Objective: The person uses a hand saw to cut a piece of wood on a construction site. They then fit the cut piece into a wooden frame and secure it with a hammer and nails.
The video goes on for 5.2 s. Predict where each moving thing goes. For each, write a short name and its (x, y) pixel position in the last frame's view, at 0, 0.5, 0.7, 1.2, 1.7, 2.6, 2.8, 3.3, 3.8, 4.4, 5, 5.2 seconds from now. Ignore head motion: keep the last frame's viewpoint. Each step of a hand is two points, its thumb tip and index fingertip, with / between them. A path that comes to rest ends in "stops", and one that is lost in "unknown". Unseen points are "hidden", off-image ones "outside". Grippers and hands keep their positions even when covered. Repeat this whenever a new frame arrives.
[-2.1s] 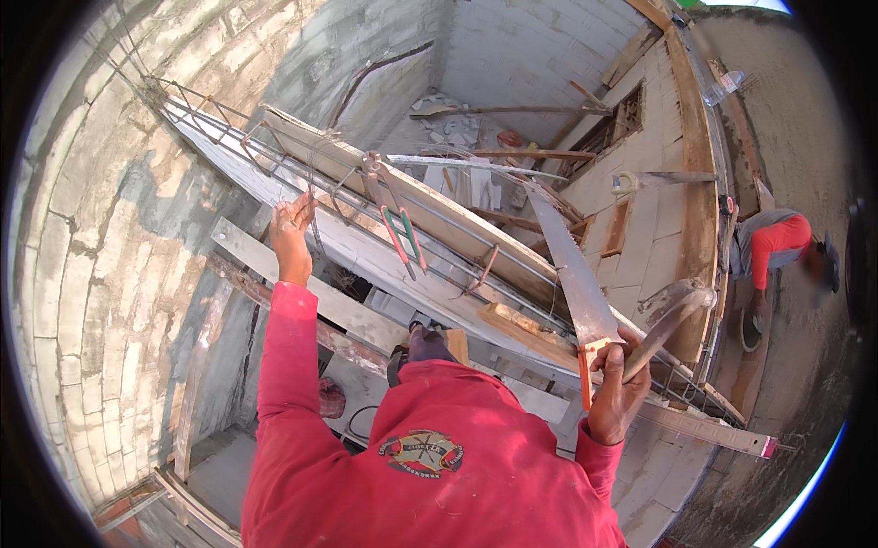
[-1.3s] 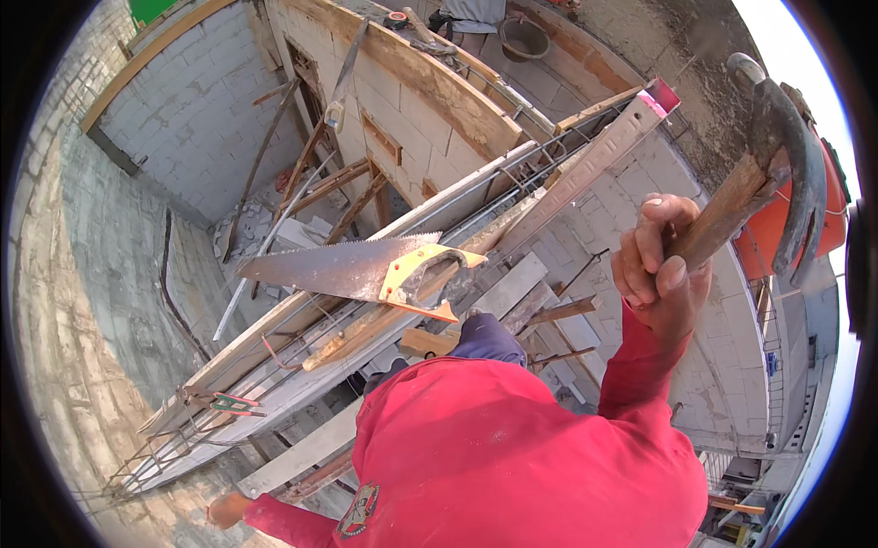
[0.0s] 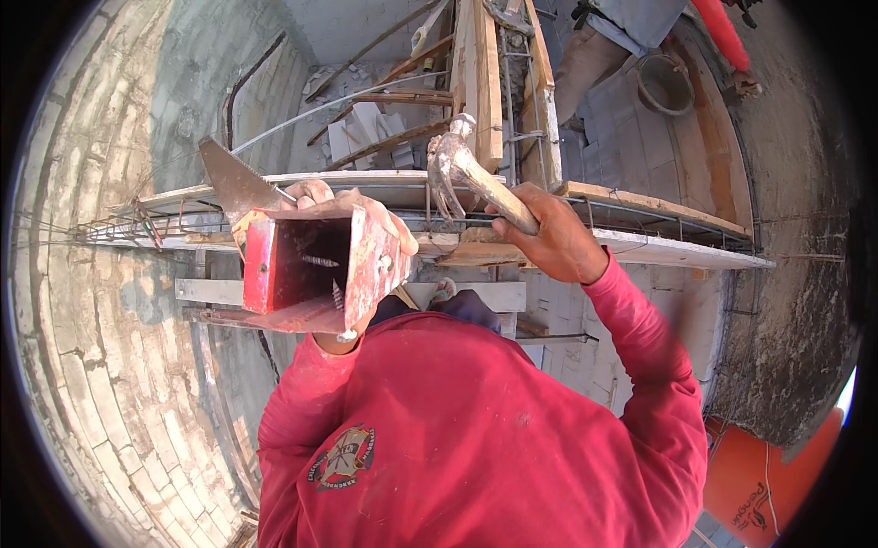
claw hammer with wooden handle: (483, 182) (461, 204) (454, 210) (464, 205) (484, 194) (506, 161) (514, 160) (506, 165) (496, 171) (476, 178) (473, 179) (471, 185)
small bunch of nails: (291, 200) (315, 227) (313, 226) (320, 227) (385, 246) (441, 262) (444, 254) hidden hidden hidden hidden hidden
left hand: (298, 206)/(333, 207) (289, 230)/(324, 211) (287, 240)/(323, 213) (302, 233)/(337, 225) (371, 331)/(391, 337) (445, 243)/(443, 236) (452, 247)/(454, 246) (453, 246)/(456, 245) (450, 241)/(449, 238) (452, 238)/(444, 233) stops
right hand: (495, 225)/(499, 205) (481, 236)/(487, 222) (478, 239)/(486, 226) (483, 237)/(487, 216) (486, 232)/(493, 220) (493, 186)/(489, 171) (508, 183)/(502, 165) (512, 185)/(485, 173) (496, 183)/(465, 162) (480, 189)/(449, 166) (479, 192)/(438, 173) (475, 189)/(431, 172)

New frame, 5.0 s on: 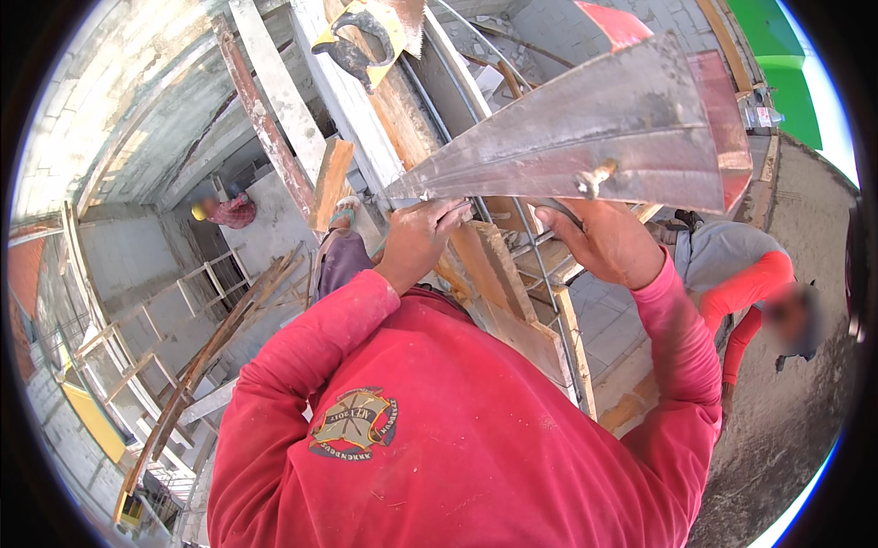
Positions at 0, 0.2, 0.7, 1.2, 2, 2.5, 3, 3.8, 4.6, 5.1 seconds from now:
claw hammer with wooden handle: (549, 205) (544, 206) (538, 199) (561, 174) (568, 216) (528, 196) (545, 171) (555, 107) (584, 102) (543, 201)
left hand: (461, 216)/(463, 203) (460, 215)/(461, 202) (459, 214)/(461, 202) (429, 244)/(434, 238) (474, 248)/(458, 251) (507, 257)/(466, 244) (522, 258)/(462, 241) (525, 261)/(465, 245) stops
right hand: (541, 217)/(534, 170) (543, 212)/(535, 162) (543, 203)/(537, 157) (572, 214)/(574, 177) (570, 258)/(577, 219) (554, 237)/(538, 182) (556, 196)/(547, 148) (571, 194)/(573, 175) (590, 182)/(582, 173) (558, 217)/(561, 200)

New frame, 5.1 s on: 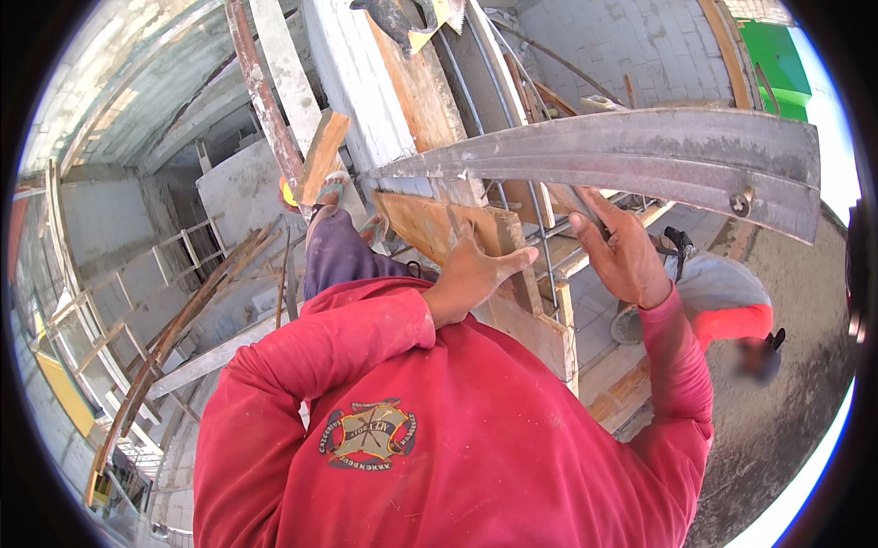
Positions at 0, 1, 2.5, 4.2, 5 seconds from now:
claw hammer with wooden handle: (567, 196) (580, 192) (559, 200) (549, 200) (550, 204)
left hand: (535, 256)/(473, 230) (530, 258)/(460, 188) unknown
right hand: (582, 213)/(582, 197) (588, 220)/(583, 196) (575, 227)/(573, 204) (535, 221)/(543, 202) (549, 226)/(565, 197)

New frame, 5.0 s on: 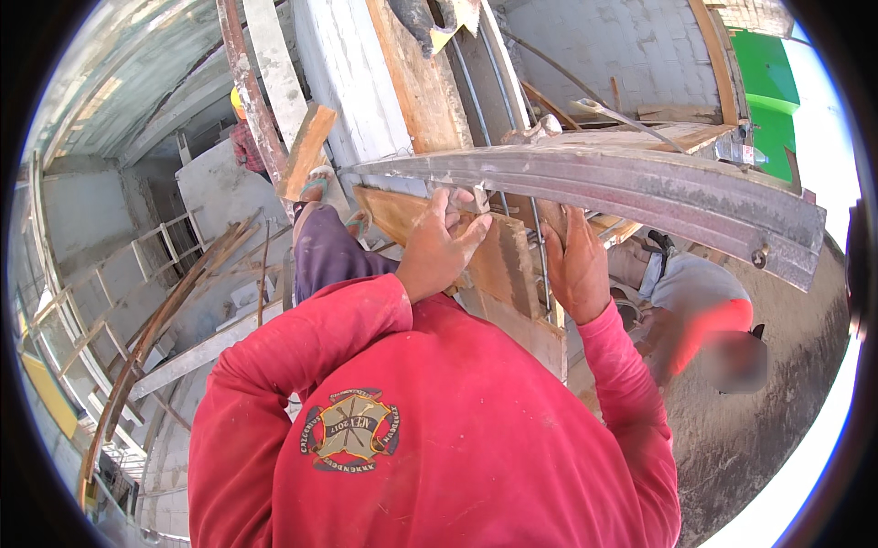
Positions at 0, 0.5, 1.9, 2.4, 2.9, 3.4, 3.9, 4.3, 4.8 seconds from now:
claw hammer with wooden handle: (549, 211) (544, 217) (544, 207) (538, 194) (538, 187) (541, 191) (541, 221) stops
small bunch of nails: (458, 207) (466, 207) (482, 206) (480, 207) (475, 210) (477, 209) (473, 209) hidden hidden
left hand: (479, 219)/(465, 203) (484, 214)/(469, 201) (488, 217)/(484, 201) (489, 216)/(486, 200) (488, 212)/(486, 202) (488, 214)/(485, 201) (484, 217)/(484, 201) (482, 218)/(484, 198) (484, 220)/(474, 190)
right hand: (548, 233)/(563, 205) (541, 254)/(560, 205) (565, 217)/(561, 192) (573, 210)/(558, 176) (615, 179)/(566, 169) (591, 201)/(567, 179) (557, 261)/(566, 224) (547, 274)/(561, 235) (549, 274)/(562, 233)

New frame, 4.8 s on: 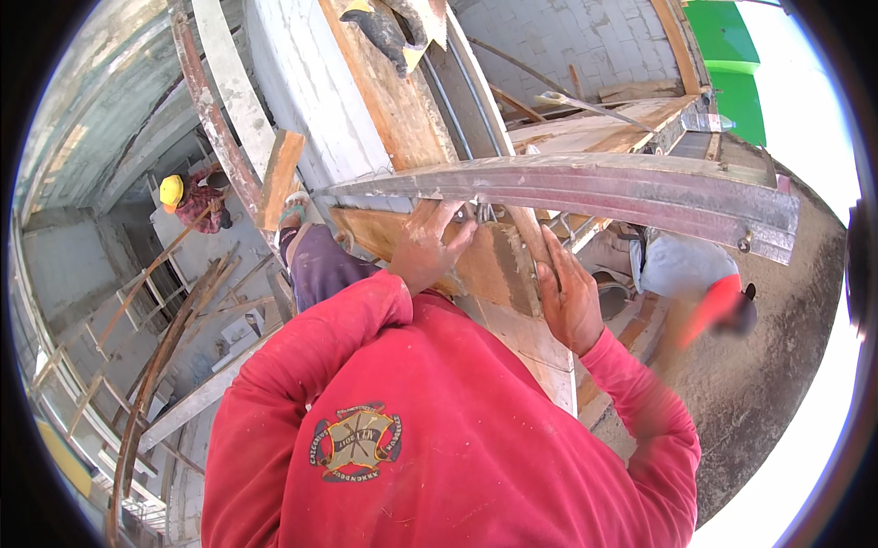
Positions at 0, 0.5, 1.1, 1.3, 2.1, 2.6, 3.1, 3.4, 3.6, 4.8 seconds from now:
claw hammer with wooden handle: (524, 222) (524, 222) (527, 221) (527, 221) (535, 217) (535, 213) (538, 208) (537, 202) (527, 184) (518, 155)
left hand: (472, 226)/(458, 199) (471, 222)/(460, 196) (464, 223)/(464, 213) (470, 226)/(468, 211) (471, 225)/(466, 209) (472, 225)/(466, 210) (470, 220)/(465, 207) (470, 220)/(468, 206) (469, 221)/(468, 207) (474, 220)/(473, 211)
right hand: (542, 269)/(548, 228) (546, 265)/(548, 221) (551, 258)/(548, 212) (553, 259)/(546, 217) (560, 245)/(552, 220) (564, 229)/(557, 206) (561, 220)/(549, 201) (570, 203)/(552, 177) (559, 198)/(540, 181) (572, 190)/(546, 161)

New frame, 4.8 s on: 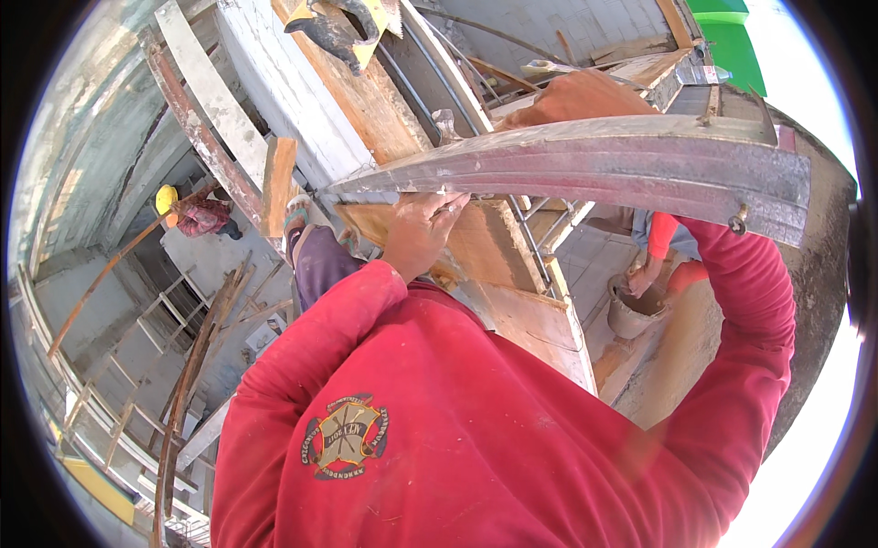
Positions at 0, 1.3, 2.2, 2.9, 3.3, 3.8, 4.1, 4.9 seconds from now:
claw hammer with wooden handle: (491, 133) (519, 145) (493, 175) (502, 170) (498, 176) (500, 175) (489, 181) (465, 170)
left hand: (461, 205)/(460, 195) (447, 205)/(444, 193) (427, 202)/(428, 199) (435, 190)/(431, 184) (445, 193)/(442, 183) (444, 191)/(443, 183) (440, 190)/(436, 185) (416, 171)/(399, 167)
right hand: (553, 162)/(522, 135) (548, 179)/(565, 164) (480, 250)/(486, 210) (489, 243)/(491, 206) (490, 238)/(512, 181) (488, 242)/(515, 179) (489, 246)/(510, 181) (474, 230)/(469, 199)

